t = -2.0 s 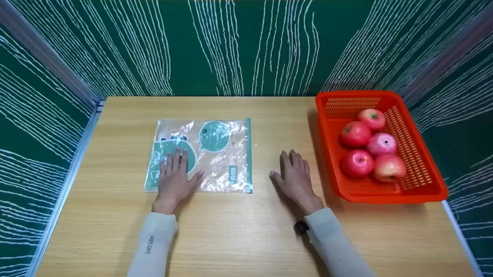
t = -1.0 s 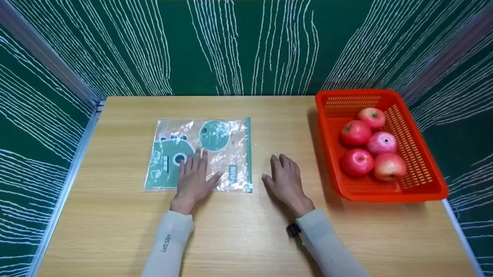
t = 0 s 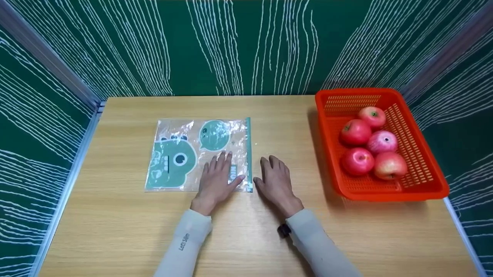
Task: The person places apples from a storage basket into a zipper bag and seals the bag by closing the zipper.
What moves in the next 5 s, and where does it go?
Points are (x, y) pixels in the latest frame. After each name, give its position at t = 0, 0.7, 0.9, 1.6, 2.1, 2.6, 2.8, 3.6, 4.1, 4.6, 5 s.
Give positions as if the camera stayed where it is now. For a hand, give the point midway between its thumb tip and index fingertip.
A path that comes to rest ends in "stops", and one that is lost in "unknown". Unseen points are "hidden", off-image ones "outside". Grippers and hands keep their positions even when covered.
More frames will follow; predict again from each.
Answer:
left hand: (247, 163) (261, 166) (262, 167) (258, 163) (257, 162) (256, 164) (255, 165) (252, 162) (248, 161) stops

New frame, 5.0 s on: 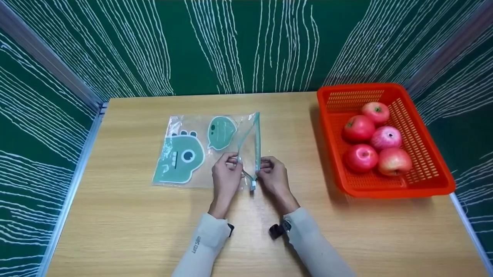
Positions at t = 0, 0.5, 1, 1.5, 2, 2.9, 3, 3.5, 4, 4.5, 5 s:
right hand: (269, 165) (273, 160) (283, 157) (289, 159) (308, 155) (346, 149) (349, 150) (363, 152) (370, 155) stops

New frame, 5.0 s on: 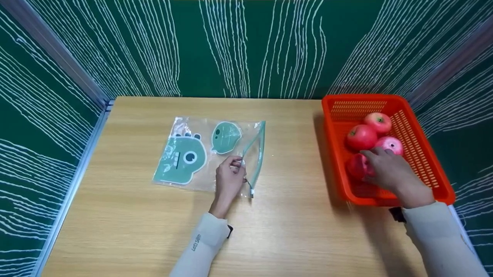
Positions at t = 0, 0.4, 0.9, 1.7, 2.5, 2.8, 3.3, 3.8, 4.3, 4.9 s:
red apple: (362, 167) (362, 167) (362, 167) (362, 170) (365, 168) (369, 163) (370, 152) (368, 141) (353, 136) (331, 139)
right hand: (369, 164) (372, 167) (373, 168) (378, 170) (379, 165) (376, 161) (378, 153) (377, 146) (362, 140) (340, 142)

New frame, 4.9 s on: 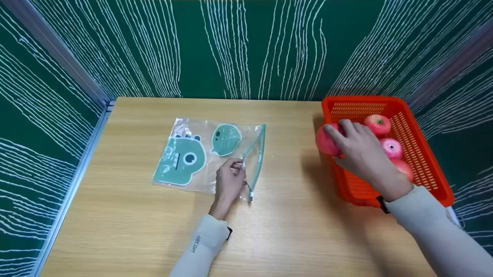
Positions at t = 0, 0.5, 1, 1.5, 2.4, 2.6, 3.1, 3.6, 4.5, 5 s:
red apple: (331, 139) (314, 147) (303, 154) (289, 161) (267, 163) (263, 163) (260, 159) (256, 156) (250, 151) (243, 151)
right hand: (340, 143) (323, 152) (311, 159) (298, 164) (275, 164) (272, 162) (268, 159) (262, 157) (259, 151) (262, 152)

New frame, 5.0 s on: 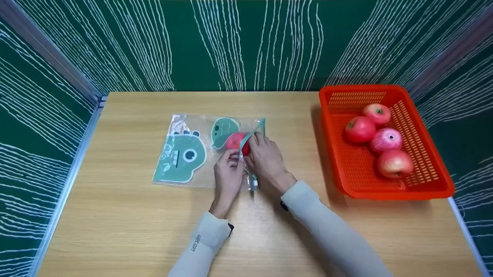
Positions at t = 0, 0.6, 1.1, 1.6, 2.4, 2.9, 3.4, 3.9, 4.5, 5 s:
right hand: (258, 145) (273, 147) (287, 146) (305, 144) (339, 141) (359, 145) (378, 149) (390, 155) (400, 161) (402, 165)

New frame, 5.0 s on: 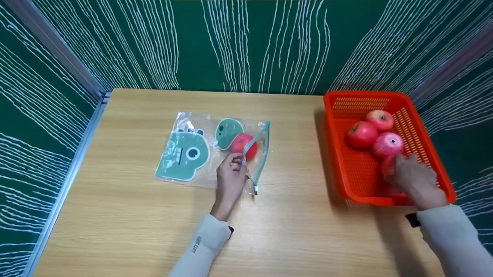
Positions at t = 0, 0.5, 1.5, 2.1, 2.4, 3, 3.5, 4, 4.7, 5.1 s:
red and yellow apple: (395, 168) (394, 168) (392, 170) (388, 166) (383, 161) (374, 155) (368, 148) (352, 142) (317, 146) (301, 151)
right hand: (404, 171) (404, 166) (401, 169) (393, 163) (387, 160) (379, 155) (374, 147) (361, 143) (325, 145) (308, 152)

